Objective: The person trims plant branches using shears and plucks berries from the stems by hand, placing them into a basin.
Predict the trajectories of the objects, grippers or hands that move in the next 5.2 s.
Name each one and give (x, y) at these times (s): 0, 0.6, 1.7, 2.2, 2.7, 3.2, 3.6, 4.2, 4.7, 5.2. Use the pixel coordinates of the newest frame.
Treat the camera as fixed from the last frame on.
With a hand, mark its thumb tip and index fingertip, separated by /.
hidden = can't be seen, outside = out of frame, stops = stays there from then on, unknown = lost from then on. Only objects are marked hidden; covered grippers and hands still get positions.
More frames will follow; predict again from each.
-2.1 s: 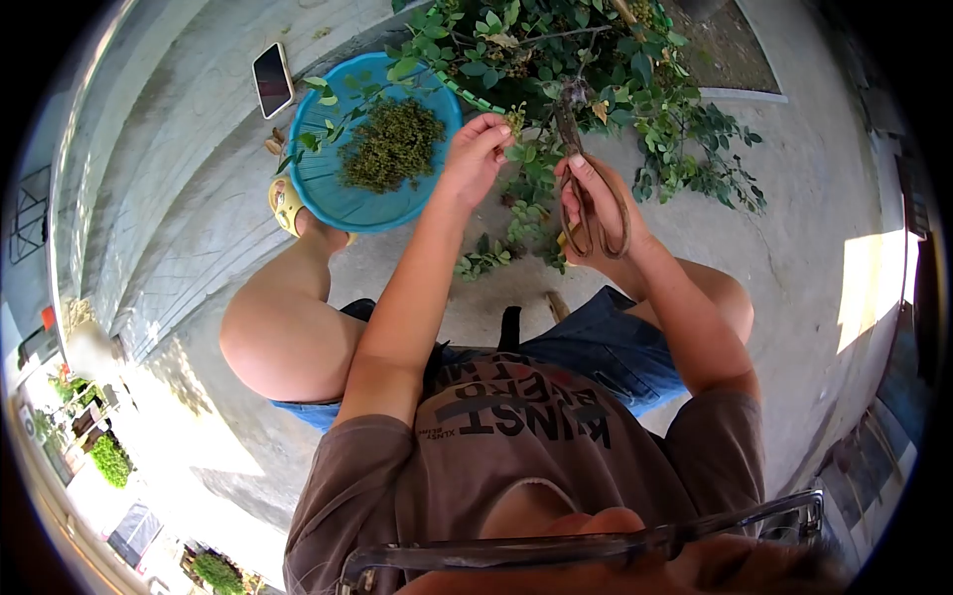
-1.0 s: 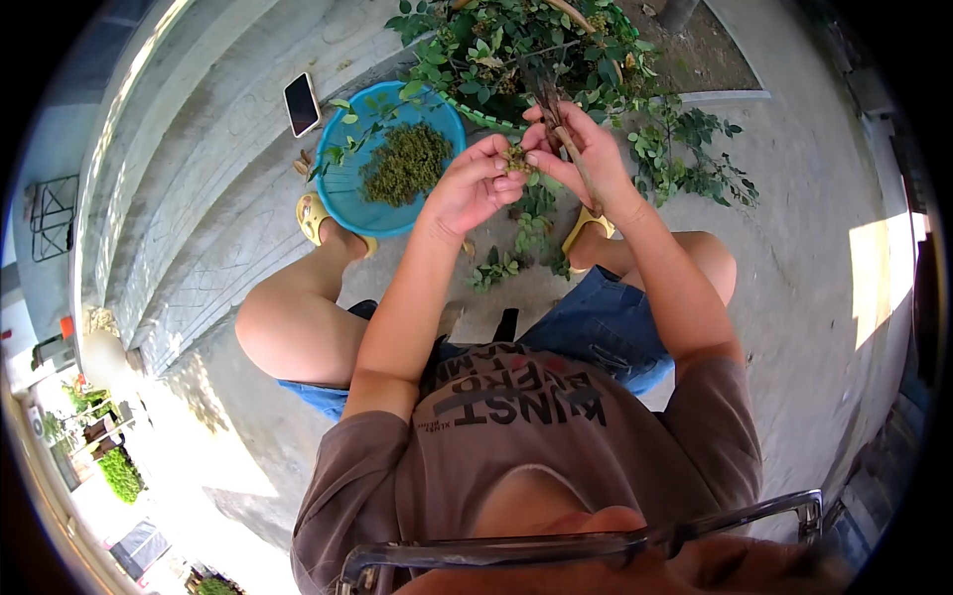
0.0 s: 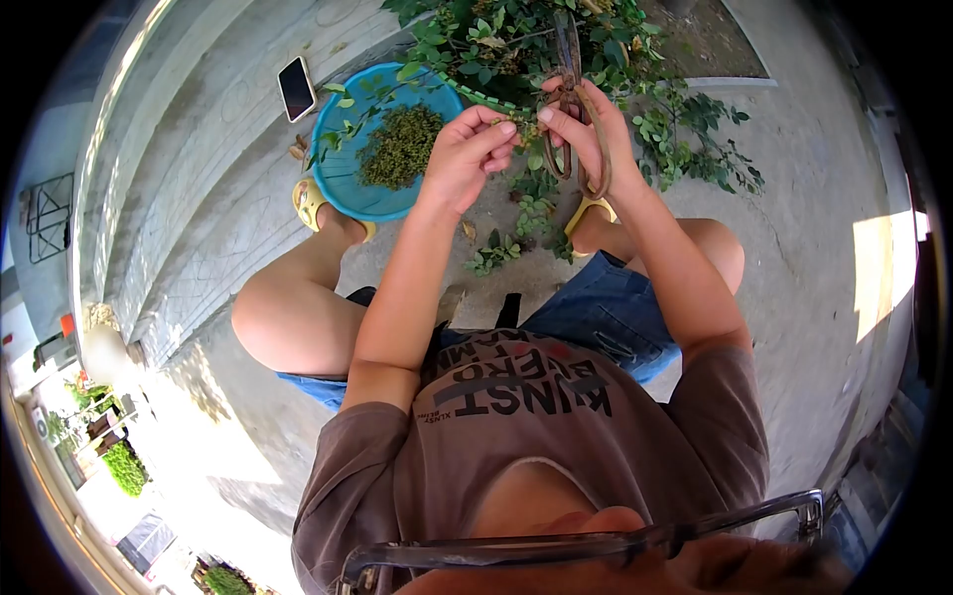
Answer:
rusty metal shears: (572, 101) (593, 90) (611, 114) (588, 151) (567, 137) (556, 132) (548, 127) (551, 131) (545, 126) (547, 124)
larger green berry cluster: hidden hidden (540, 91) hidden hidden hidden hidden hidden hidden (474, 107)
leafy branch with a dry yellow leaf: (465, 62) (465, 62) (517, 82) (491, 99) (486, 110) (475, 106) (469, 103) (462, 105) (455, 102) (453, 99)
left hand: (507, 124)/(503, 125) (425, 140)/(416, 132) (483, 109)/(487, 105) (458, 117)/(460, 114) (455, 124)/(459, 119) (527, 141)/(521, 132) (503, 115)/(501, 118) (485, 121)/(479, 121) (481, 118)/(477, 121) (477, 116)/(473, 124)
right hand: (539, 116)/(545, 89) (557, 99)/(570, 72) (609, 91)/(591, 115) (563, 146)/(584, 141) (557, 132)/(569, 121) (536, 136)/(548, 119) (526, 129)/(541, 135) (534, 141)/(546, 139) (531, 139)/(543, 126) (537, 140)/(539, 114)

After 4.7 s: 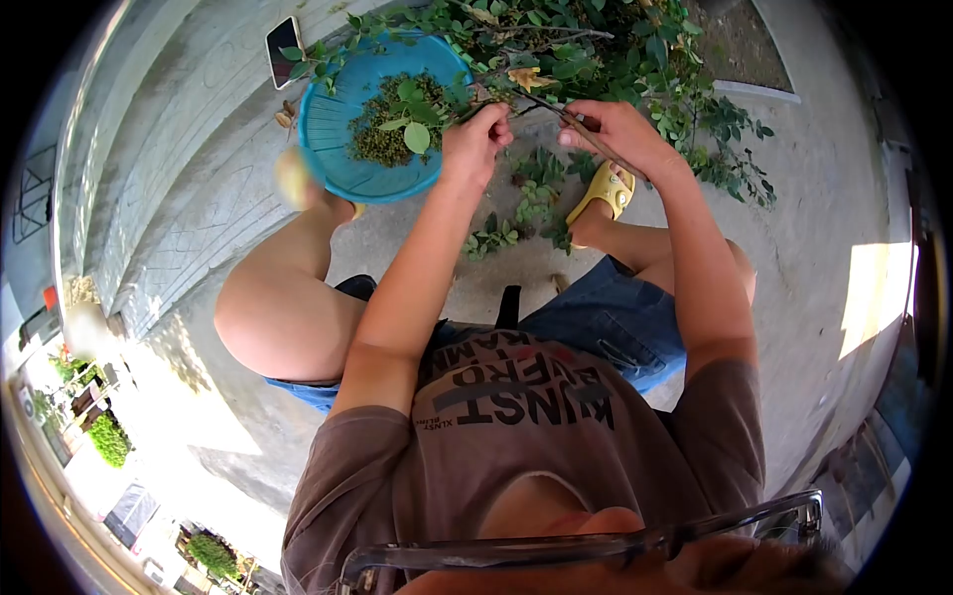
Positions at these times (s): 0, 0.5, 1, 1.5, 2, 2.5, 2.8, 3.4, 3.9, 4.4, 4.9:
rusty metal shears: (576, 125) (578, 123) (574, 119) (610, 125) (610, 118) (640, 78) (670, 79) (661, 109) (713, 101) (628, 111) (675, 115)
larger green berry cluster: hidden (497, 94) (497, 95) (496, 105) (501, 109) (517, 137) (526, 153) (573, 211) (562, 125) (564, 130) (557, 127)
leafy branch with a dry yellow leaf: (474, 83) (472, 80) (471, 81) (478, 90) (487, 88) (548, 83) (580, 68) (587, 91) (595, 110) stops
left hand: (501, 105)/(497, 108) (498, 102)/(492, 111) (503, 106)/(494, 116) (501, 120)/(491, 127) (498, 126)/(485, 134) (515, 137)/(510, 137) (511, 157)/(506, 153) (559, 208)/(563, 202) (546, 130)/(537, 135) (552, 142)/(542, 147) (539, 130)/(535, 137)
right hand: (560, 139)/(572, 123) (566, 140)/(569, 108) (564, 139)/(564, 105) (592, 140)/(601, 111) (579, 100)/(583, 116) (641, 59)/(621, 83) (671, 51)/(647, 71) (642, 93)/(662, 99) (671, 108)/(685, 72) (586, 132)/(601, 83) (633, 131)/(641, 88)

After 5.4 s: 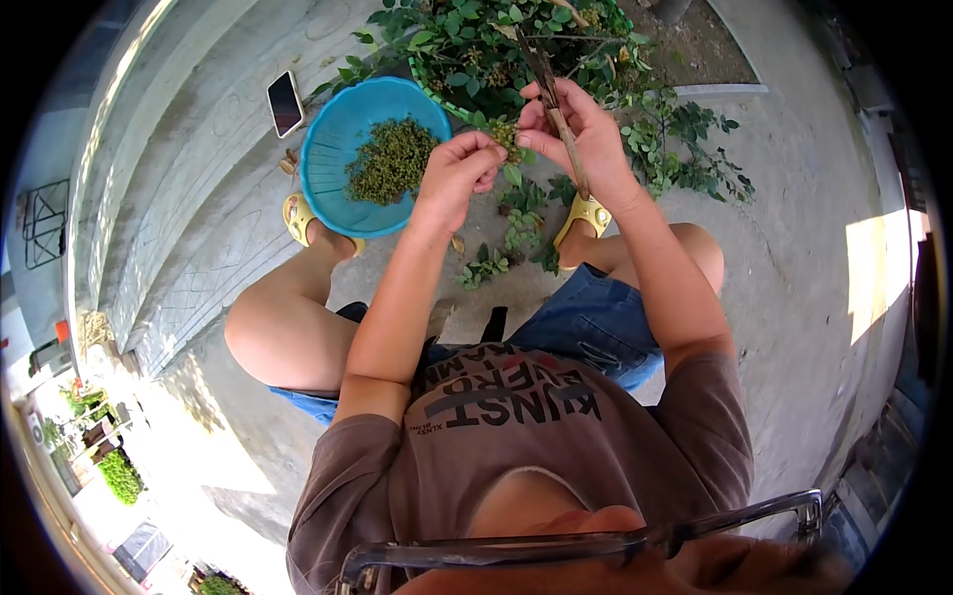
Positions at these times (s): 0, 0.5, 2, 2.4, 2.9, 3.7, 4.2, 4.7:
rusty metal shears: (554, 113) (553, 108) (553, 103) (558, 105) (579, 90) (578, 100) (578, 98) (550, 108)
left hand: (499, 151)/(495, 156) (492, 149)/(487, 153) (493, 144)/(490, 150) (499, 145)/(497, 150) (495, 145)/(494, 148) (497, 142)/(495, 144) (486, 140)/(478, 130) (492, 143)/(485, 133)
right hand: (521, 137)/(526, 93) (533, 134)/(528, 97) (520, 134)/(523, 90) (530, 133)/(533, 91) (548, 113)/(551, 77) (540, 123)/(547, 81) (540, 124)/(545, 87) (520, 140)/(522, 107)

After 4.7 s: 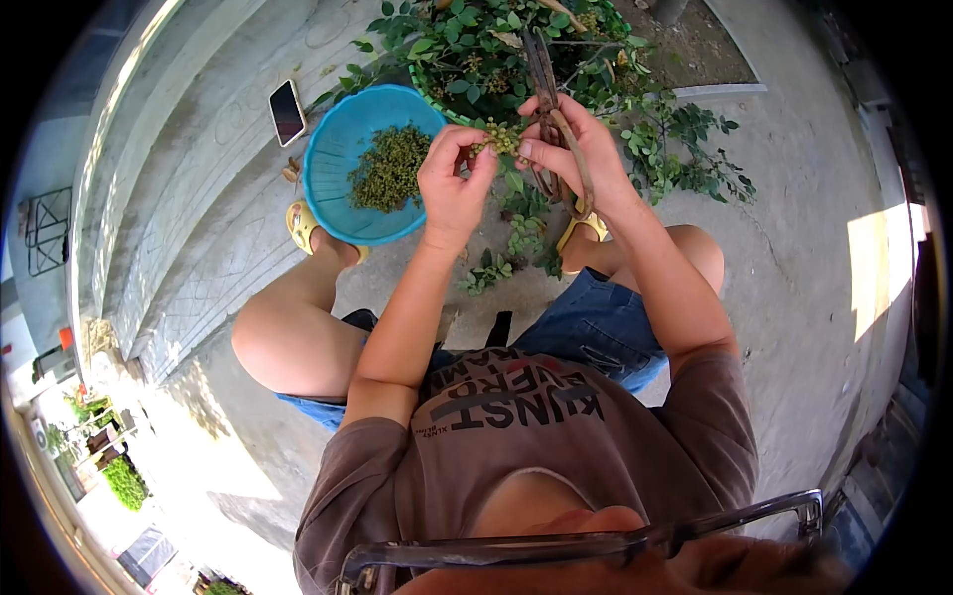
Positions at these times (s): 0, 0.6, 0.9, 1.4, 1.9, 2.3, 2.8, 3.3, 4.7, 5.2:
rusty metal shears: (549, 116) (576, 109) (602, 97) (496, 145) (590, 97) (552, 125) (570, 113) (573, 104) (570, 107) (600, 95)
larger green berry cluster: (503, 140) (511, 142) (504, 142) (499, 137) (493, 132) (486, 128) (475, 123) (488, 126) stops
left hand: (494, 151)/(486, 141) (497, 152)/(493, 143) (492, 148)/(484, 143) (502, 172)/(497, 160) (488, 141)/(486, 145) (479, 137)/(479, 142) (471, 133)/(469, 138) (481, 139)/(479, 143) stops
right hand: (521, 148)/(523, 115) (544, 120)/(546, 97) (570, 110)/(575, 81) (484, 180)/(492, 122) (557, 105)/(562, 82) (510, 150)/(523, 101) (524, 130)/(541, 93) (530, 124)/(539, 86) (535, 127)/(541, 90) (560, 114)/(568, 77)

